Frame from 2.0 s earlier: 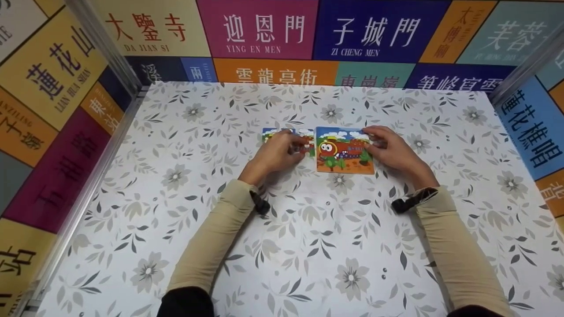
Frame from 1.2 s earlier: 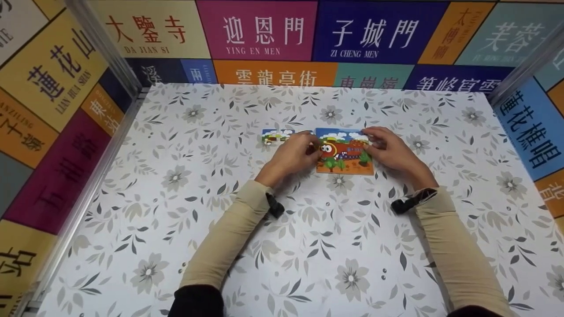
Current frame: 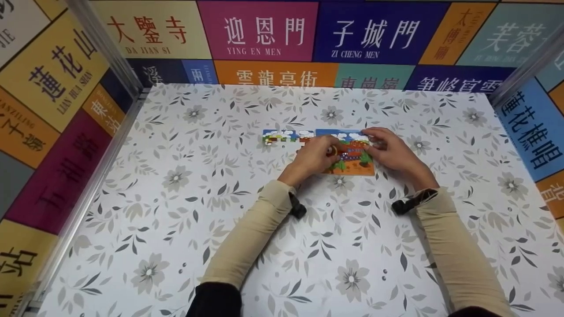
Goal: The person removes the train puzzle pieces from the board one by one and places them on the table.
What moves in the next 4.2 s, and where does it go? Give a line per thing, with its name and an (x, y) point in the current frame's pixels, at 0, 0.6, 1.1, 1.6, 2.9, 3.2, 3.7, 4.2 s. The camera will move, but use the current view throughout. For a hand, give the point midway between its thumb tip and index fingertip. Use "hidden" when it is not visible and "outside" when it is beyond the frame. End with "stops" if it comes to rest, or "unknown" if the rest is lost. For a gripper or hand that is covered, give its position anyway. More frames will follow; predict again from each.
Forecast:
red puzzle piece with train body: (345, 151) (342, 149) (340, 146) (340, 145) (327, 142) (315, 141) (297, 143) (286, 150)
left hand: (347, 151) (348, 147) (348, 143) (348, 141) (335, 137) (321, 136) (301, 137) (290, 146)

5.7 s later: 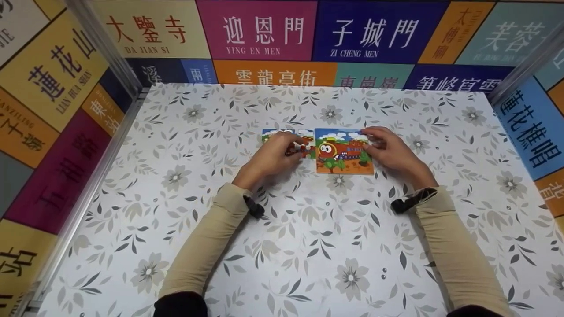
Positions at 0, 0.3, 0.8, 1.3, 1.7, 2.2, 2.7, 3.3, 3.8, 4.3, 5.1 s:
puzzle piece with cartoon eyes: (326, 151) (326, 151) (326, 151) (326, 150) (327, 148) (326, 147) (327, 147) (325, 143) (312, 138) (292, 137) (269, 141)
left hand: (310, 145) (321, 147) (332, 147) (334, 146) (334, 144) (334, 144) (335, 143) (332, 139) (318, 134) (299, 135) (275, 141)

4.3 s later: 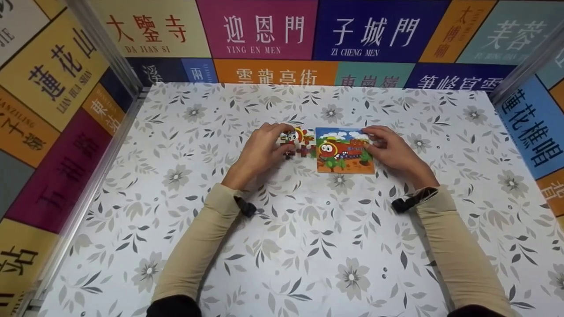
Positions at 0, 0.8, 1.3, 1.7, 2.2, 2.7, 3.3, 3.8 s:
puzzle piece with cartoon eyes: (293, 137) (269, 141) (264, 147) (267, 151) stops
left hand: (300, 134) (275, 140) (269, 147) (272, 150) (272, 148) (273, 147) (298, 148) (323, 154)

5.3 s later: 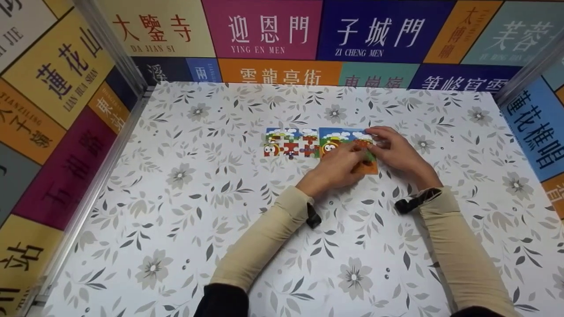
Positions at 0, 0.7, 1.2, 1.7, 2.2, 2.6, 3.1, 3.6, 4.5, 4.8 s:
orange corner puzzle piece with cactus and rock: (368, 165) (369, 165) (369, 166) (369, 166) (365, 172) (365, 173) (362, 169) (342, 166) (313, 166) (311, 169)
left hand: (372, 163) (371, 158) (375, 157) (373, 158) (374, 165) (374, 170) (373, 167) (353, 161) (322, 164) (321, 168)

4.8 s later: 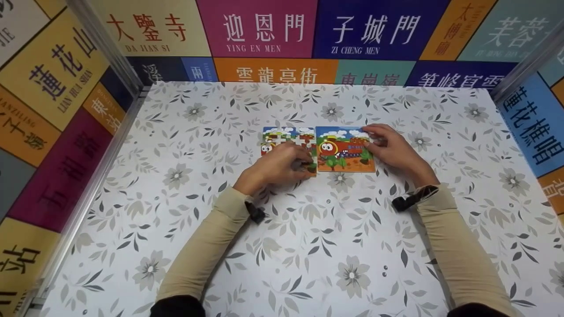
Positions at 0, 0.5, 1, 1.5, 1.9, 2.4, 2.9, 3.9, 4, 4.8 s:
left hand: (318, 166) (319, 162) (326, 161) (342, 160) (352, 161) (353, 157) (353, 157) (354, 155) (354, 155) (348, 155)

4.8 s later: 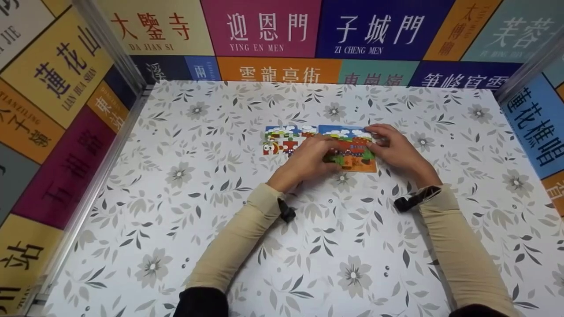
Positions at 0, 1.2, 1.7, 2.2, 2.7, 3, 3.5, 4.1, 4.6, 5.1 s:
orange edge puzzle piece with green leaves: (342, 160) (297, 160) (292, 165) (292, 164) (289, 163) (288, 163) (285, 163) (285, 163) hidden hidden
left hand: (350, 155) (302, 156) (296, 163) (298, 160) (328, 157) (342, 157) (349, 159) (346, 159) (343, 155) (341, 157)

